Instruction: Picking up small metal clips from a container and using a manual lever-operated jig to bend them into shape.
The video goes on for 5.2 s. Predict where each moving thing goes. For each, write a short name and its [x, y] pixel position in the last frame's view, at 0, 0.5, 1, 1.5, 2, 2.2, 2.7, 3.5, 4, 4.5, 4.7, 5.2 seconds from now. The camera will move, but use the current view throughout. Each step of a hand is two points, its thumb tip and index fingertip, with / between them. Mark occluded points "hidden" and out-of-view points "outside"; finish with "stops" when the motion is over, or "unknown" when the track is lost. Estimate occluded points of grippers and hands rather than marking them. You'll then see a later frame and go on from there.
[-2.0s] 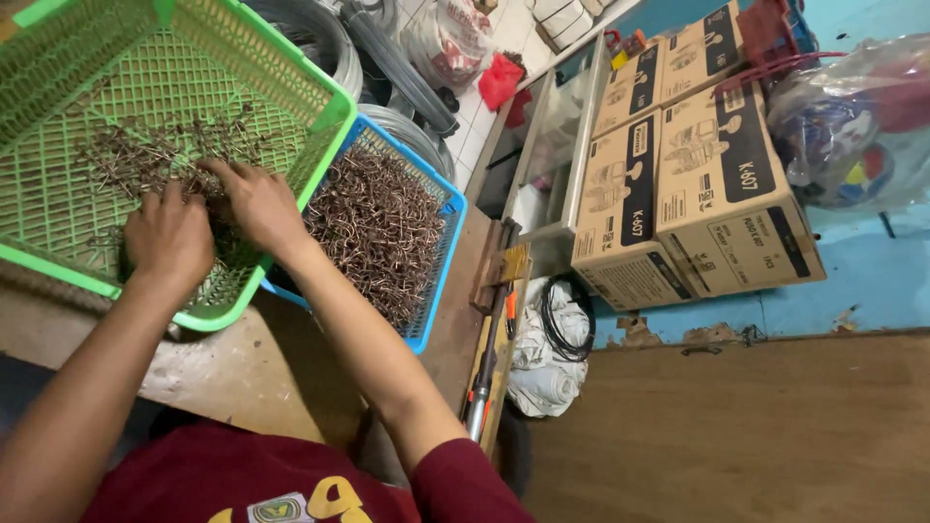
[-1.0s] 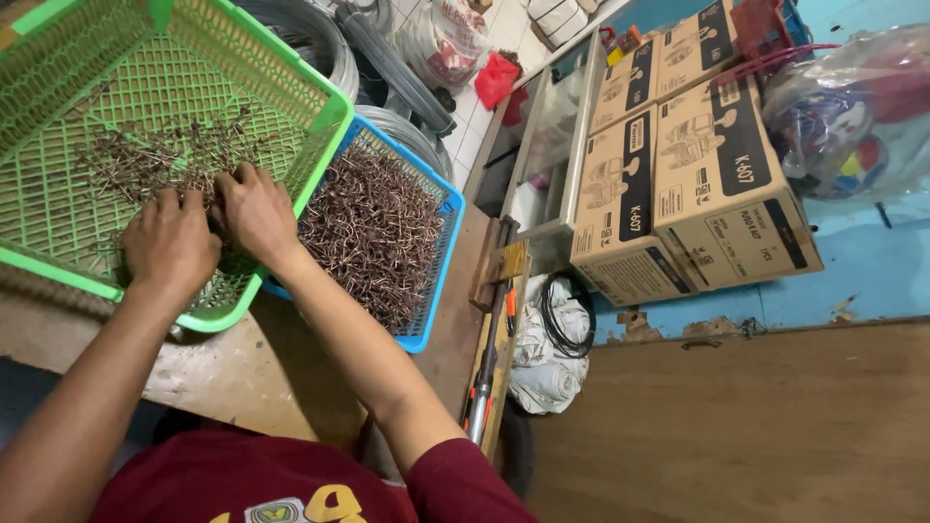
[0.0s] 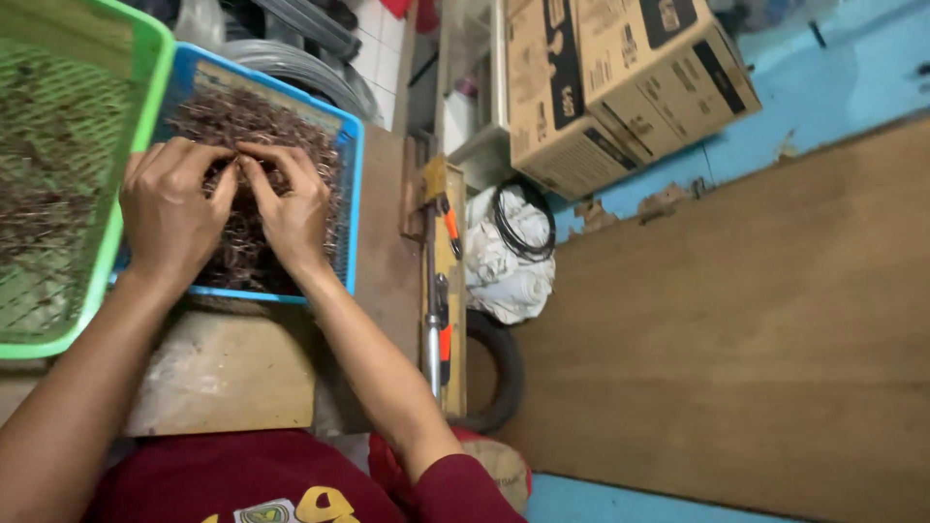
metal jig lever with silver handle: [432, 291] [432, 291] [432, 291] [425, 303] [422, 300] [417, 303] [431, 299] [471, 277] [470, 280] [465, 282] [460, 287] [429, 305]
small bunch of copper wire clips: [237, 154] [351, 180] [379, 201] [397, 223] [384, 224] [394, 222] [394, 221] [405, 217] [416, 214] [412, 214] stops
left hand: [229, 167]/[227, 156] [331, 194]/[330, 179] [371, 226]/[368, 199] [384, 228]/[394, 209] [379, 227]/[371, 223] [380, 224]/[373, 220] [373, 222]/[371, 218] [389, 216]/[385, 217] [399, 209]/[395, 213] [396, 211]/[394, 211] [395, 209]/[393, 208] [398, 206]/[399, 202]
right hand: [246, 159]/[242, 147] [355, 189]/[362, 180] [376, 206]/[381, 191] [397, 235]/[393, 222] [419, 251]/[440, 233] [414, 290]/[437, 275] [422, 292]/[420, 285] [471, 261]/[452, 245] [470, 264]/[451, 249] [465, 268]/[449, 251] [460, 274]/[446, 258] [420, 302]/[419, 287]

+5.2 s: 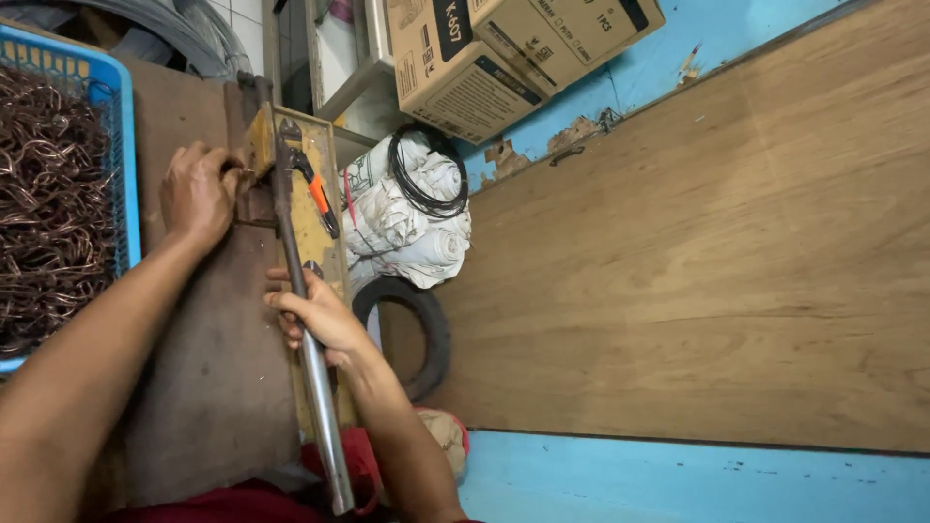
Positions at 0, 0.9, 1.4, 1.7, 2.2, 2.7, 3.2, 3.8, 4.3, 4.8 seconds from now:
metal jig lever with silver handle: [301, 291] [292, 298] [291, 298] [289, 302] [281, 305] [282, 305] [288, 303] [285, 303] [291, 300] [284, 304]
left hand: [234, 171]/[235, 166] [225, 187]/[193, 162] [315, 240]/[297, 241] [307, 246]/[298, 243] [297, 246]/[287, 242] [300, 246]/[286, 246] [303, 260]/[294, 260] [298, 261]/[293, 262] [305, 255]/[297, 253] [233, 173]/[225, 168]
right hand: [266, 300]/[267, 278] [266, 311]/[269, 307] [256, 324]/[275, 316] [257, 324]/[272, 320] [267, 320]/[273, 316] [269, 319]/[277, 316] [275, 327]/[279, 326] [274, 337]/[277, 339] [270, 320]/[278, 326] [259, 319]/[274, 329]

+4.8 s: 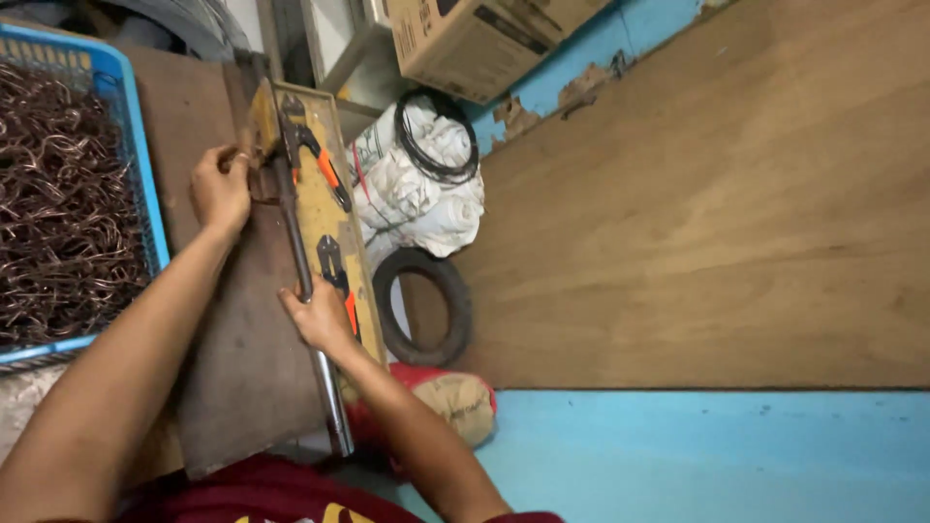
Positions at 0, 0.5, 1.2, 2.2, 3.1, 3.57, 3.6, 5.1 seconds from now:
metal jig lever with silver handle: [304, 276] [298, 271] [315, 258] [307, 257] stops
small bunch of copper wire clips: [251, 157] [252, 146] [258, 166] [233, 230] hidden hidden hidden hidden
left hand: [243, 151]/[234, 146] [250, 142]/[242, 139] [250, 159]/[249, 166] [217, 213]/[217, 206] outside outside outside outside
right hand: [282, 292]/[297, 300] [280, 291]/[293, 294] [282, 275]/[303, 281] [248, 243]/[263, 199] [27, 196]/[21, 164] outside outside outside

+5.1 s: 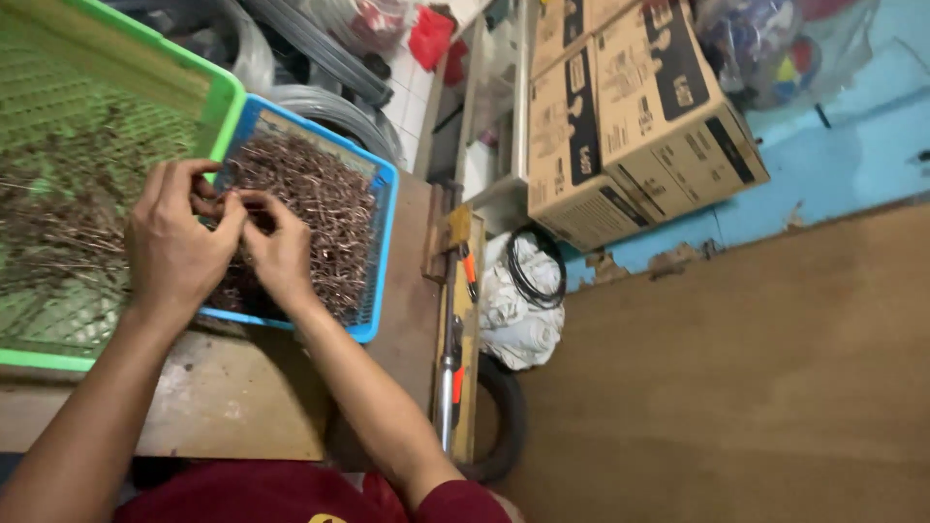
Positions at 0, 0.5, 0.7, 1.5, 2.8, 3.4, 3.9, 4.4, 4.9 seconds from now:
metal jig lever with silver handle: [448, 323] [448, 323] [448, 323] [444, 349] [495, 331] [479, 341] [464, 348] [449, 350] [440, 349]
small bunch of copper wire clips: [232, 199] [413, 260] [437, 273] [438, 277] [439, 258] [434, 249] stops
left hand: [226, 196]/[213, 168] [386, 265]/[381, 256] [410, 279]/[404, 273] [416, 278]/[410, 272] [426, 256]/[422, 252] [425, 247]/[428, 243] [426, 247]/[433, 240] [474, 301]/[460, 309] [455, 317]/[451, 320]
right hand: [235, 210]/[234, 199] [392, 263]/[398, 256] [417, 277]/[419, 267] [434, 348]/[446, 334] [475, 343]/[477, 343] [455, 355]/[465, 356] [442, 353]/[452, 368] [432, 355]/[428, 362] [431, 362]/[428, 368]

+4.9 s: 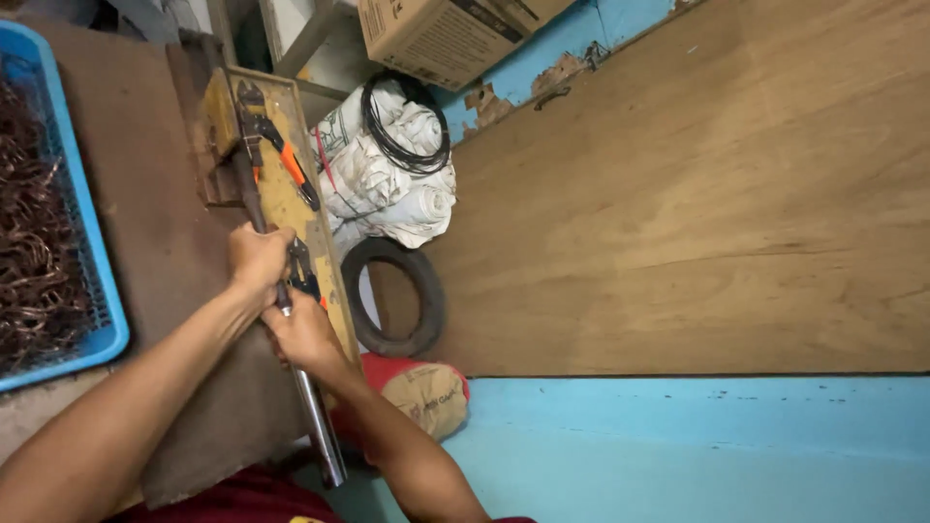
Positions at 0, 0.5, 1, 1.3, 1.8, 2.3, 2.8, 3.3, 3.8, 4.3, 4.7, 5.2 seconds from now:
metal jig lever with silver handle: [278, 285] [277, 290] [276, 284] [278, 288] [277, 282] [276, 288] [280, 285] [298, 279] [288, 287] [273, 278] stops
small bunch of copper wire clips: [212, 138] [212, 138] [212, 138] [212, 138] [212, 138] [212, 138] [197, 154] [224, 183] [230, 211] [221, 227] [17, 196] hidden
left hand: [290, 234]/[285, 240] [289, 242]/[281, 243] [293, 245]/[283, 248] [293, 251]/[288, 255] [296, 242]/[282, 253] [218, 191]/[204, 196] [180, 141]/[182, 141] [206, 187]/[205, 182] [200, 217]/[201, 213] [195, 225]/[189, 220] outside outside
right hand: [265, 309]/[265, 316] [256, 317]/[266, 314] [271, 319]/[271, 317] [275, 320]/[272, 307] [270, 319]/[274, 320] [249, 307]/[268, 317] [248, 311]/[273, 319] [262, 304]/[290, 307] [262, 307]/[279, 309] [234, 247]/[242, 206] [67, 206]/[57, 192] outside

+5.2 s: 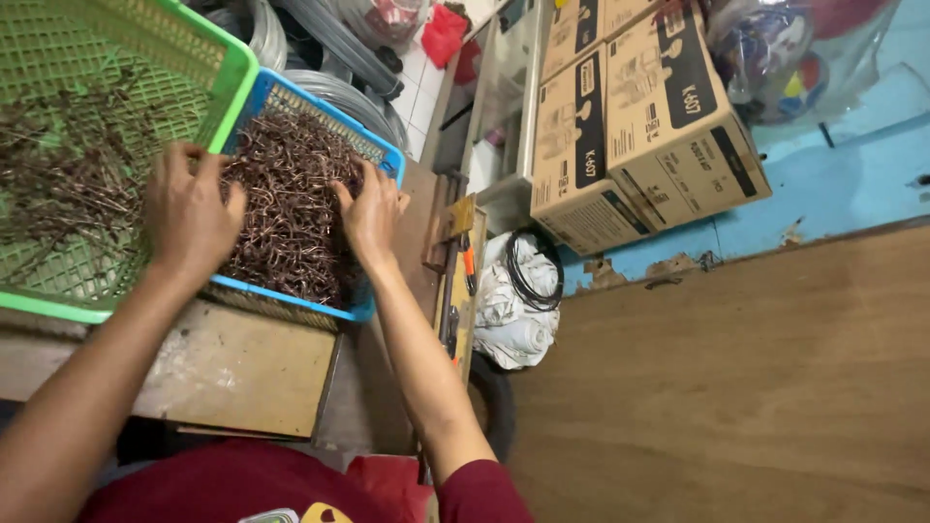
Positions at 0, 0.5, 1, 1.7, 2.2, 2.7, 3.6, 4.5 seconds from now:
small bunch of copper wire clips: hidden hidden [150, 122] [166, 129] [153, 135] [160, 134] [211, 139] [389, 194]
left hand: [232, 183]/[221, 159] [140, 195]/[125, 193] [149, 139]/[147, 121] [161, 137]/[142, 116] [142, 127]/[104, 89] [160, 139]/[124, 103] [202, 146]/[199, 138] [358, 201]/[385, 187]
right hand: [332, 180]/[352, 158] [166, 194]/[172, 160] [159, 171]/[177, 144] [162, 156]/[169, 143] [161, 150]/[172, 142] [166, 148]/[175, 141] [216, 148]/[216, 141] [365, 201]/[374, 193]

